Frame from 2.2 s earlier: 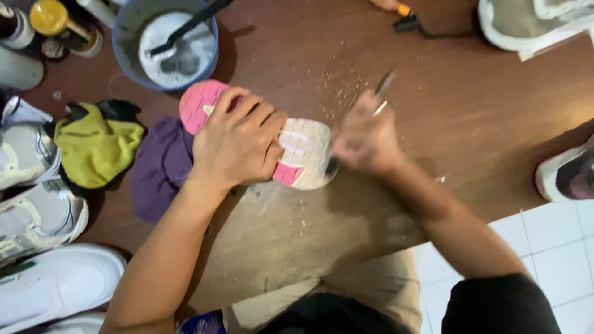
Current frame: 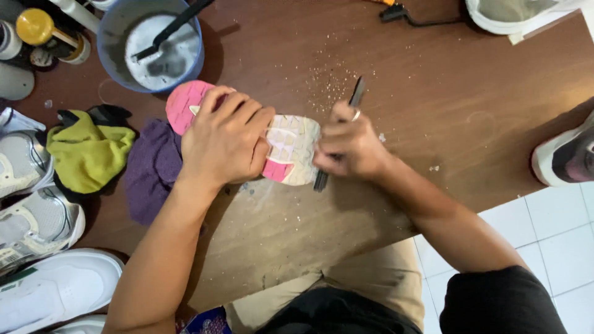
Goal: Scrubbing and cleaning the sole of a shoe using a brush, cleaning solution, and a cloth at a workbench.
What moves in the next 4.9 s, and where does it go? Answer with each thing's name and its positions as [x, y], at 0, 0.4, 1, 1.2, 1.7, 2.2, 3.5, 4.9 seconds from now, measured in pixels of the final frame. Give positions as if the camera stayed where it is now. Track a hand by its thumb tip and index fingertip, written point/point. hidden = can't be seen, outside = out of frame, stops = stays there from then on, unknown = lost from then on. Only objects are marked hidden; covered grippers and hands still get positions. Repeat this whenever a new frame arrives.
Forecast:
black brush with pale bristles: [340, 135] [354, 105] [362, 112] [355, 115] [376, 95] [334, 136] [370, 87] [370, 90]
right hand: [324, 136]/[335, 153] [326, 118]/[339, 135] [330, 114]/[350, 136] [325, 128]/[338, 136] [347, 99]/[362, 118] [315, 132]/[328, 145] [343, 90]/[354, 109] [333, 99]/[346, 120]

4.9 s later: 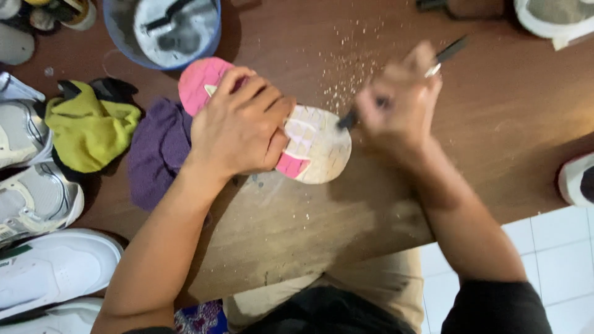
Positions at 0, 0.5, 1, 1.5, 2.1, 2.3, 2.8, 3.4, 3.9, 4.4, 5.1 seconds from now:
shoe with pink and white sole: [265, 122] [262, 119] [268, 121] [264, 121] [262, 123] [264, 126] [264, 127] [263, 126] [262, 125] [261, 125] [255, 112]
black brush with pale bristles: [402, 83] [344, 118] [397, 69] [360, 100] [346, 87] [360, 72] [375, 49] [334, 106] [348, 87] [348, 86] [358, 78]
left hand: [283, 122]/[287, 102] [279, 120]/[285, 103] [283, 123]/[289, 103] [277, 121]/[282, 110] [279, 133]/[287, 114] [277, 131]/[288, 113] [279, 130]/[290, 110] [277, 133]/[289, 114] [276, 131]/[287, 114] [277, 132]/[288, 114] [273, 115]/[273, 97]
right hand: [359, 89]/[370, 114] [323, 117]/[344, 135] [366, 65]/[380, 88] [342, 92]/[356, 117] [332, 86]/[348, 108] [338, 80]/[352, 100] [339, 68]/[360, 88] [313, 109]/[330, 127] [321, 104]/[335, 123] [323, 101]/[336, 117] [320, 104]/[339, 117]

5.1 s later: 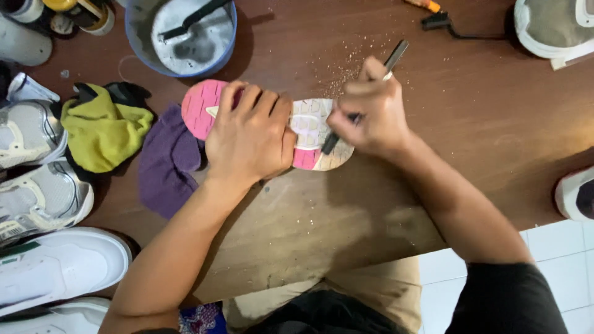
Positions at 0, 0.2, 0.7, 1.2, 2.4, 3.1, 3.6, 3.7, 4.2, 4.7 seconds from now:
black brush with pale bristles: [365, 97] [365, 100] [425, 68] [397, 67] [399, 79] stops
black scrubbing brush: [200, 15] [200, 15] [200, 15] [200, 15] [241, 18] [384, 114] [398, 113] [371, 147] [381, 136] [401, 125]
left hand: [284, 128]/[285, 111] [284, 130]/[284, 111] [282, 130]/[281, 114] [284, 130]/[280, 114] [284, 132]/[279, 116] [286, 137]/[282, 126] stops
right hand: [328, 120]/[346, 133] [328, 123]/[345, 134] [389, 64]/[411, 83] [361, 77]/[376, 76] [268, 32]/[246, 18] [352, 132]/[373, 127] [360, 135]/[380, 130] [345, 153]/[365, 147] [347, 153]/[372, 146] [362, 151]/[379, 146]

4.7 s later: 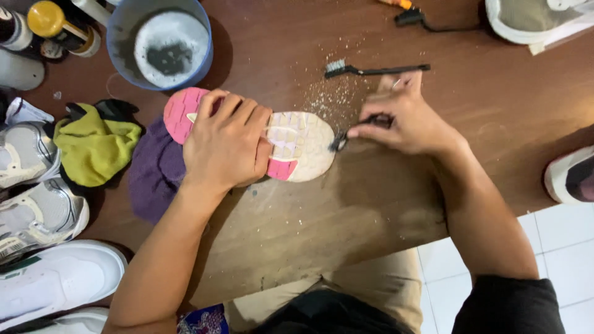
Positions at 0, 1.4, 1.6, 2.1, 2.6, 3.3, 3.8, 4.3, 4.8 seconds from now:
black scrubbing brush: [377, 119] [351, 143] [357, 113] [351, 111] [347, 123] [347, 131] [341, 159] [351, 157] [357, 141]
right hand: [342, 147]/[360, 141] [331, 149]/[342, 142] [329, 137]/[355, 131] [321, 128]/[346, 126] [319, 140]/[341, 137] [320, 158]/[337, 150] [324, 168]/[334, 160] [334, 166]/[346, 155] [335, 151]/[347, 143]

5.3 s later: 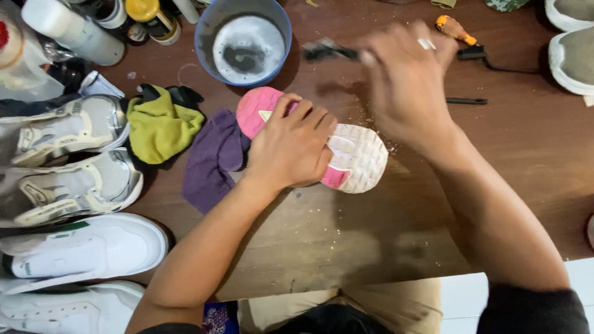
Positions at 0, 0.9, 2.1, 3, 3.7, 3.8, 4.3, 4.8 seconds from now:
black scrubbing brush: [369, 55] [279, 32] stops
purple cloth: [213, 161] [175, 187] [373, 148] [385, 179] [381, 171] [376, 166] [356, 206] [388, 203]
right hand: [368, 55]/[361, 64] [186, 156]/[181, 143] [355, 168]/[368, 118] [390, 163]/[412, 189] [369, 175]/[378, 147] [369, 166]/[380, 135] [351, 230]/[346, 208] [388, 192]/[395, 180]

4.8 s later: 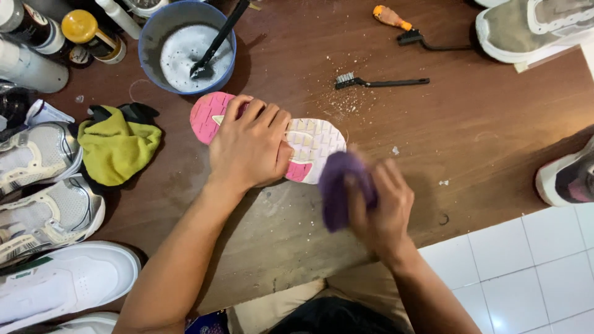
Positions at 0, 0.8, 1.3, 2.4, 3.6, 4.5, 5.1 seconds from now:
shoe with pink and white sole: [268, 138] [267, 143] [267, 139] [268, 140] [263, 148] [253, 149] [265, 159]
purple cloth: [346, 188] [351, 140] [353, 167] [347, 171] [384, 173] [373, 215] [362, 233]
left hand: [284, 140]/[280, 128] [281, 141]/[278, 132] [281, 138]/[279, 127] [281, 137]/[280, 126] [251, 135]/[271, 113] [229, 150]/[248, 107] [242, 159]/[262, 116]
right hand: [344, 178]/[349, 165] [356, 137]/[356, 105] [360, 167]/[364, 130] [341, 188]/[331, 157] [396, 192]/[397, 150] [361, 220]/[356, 211] [338, 215]/[348, 208]

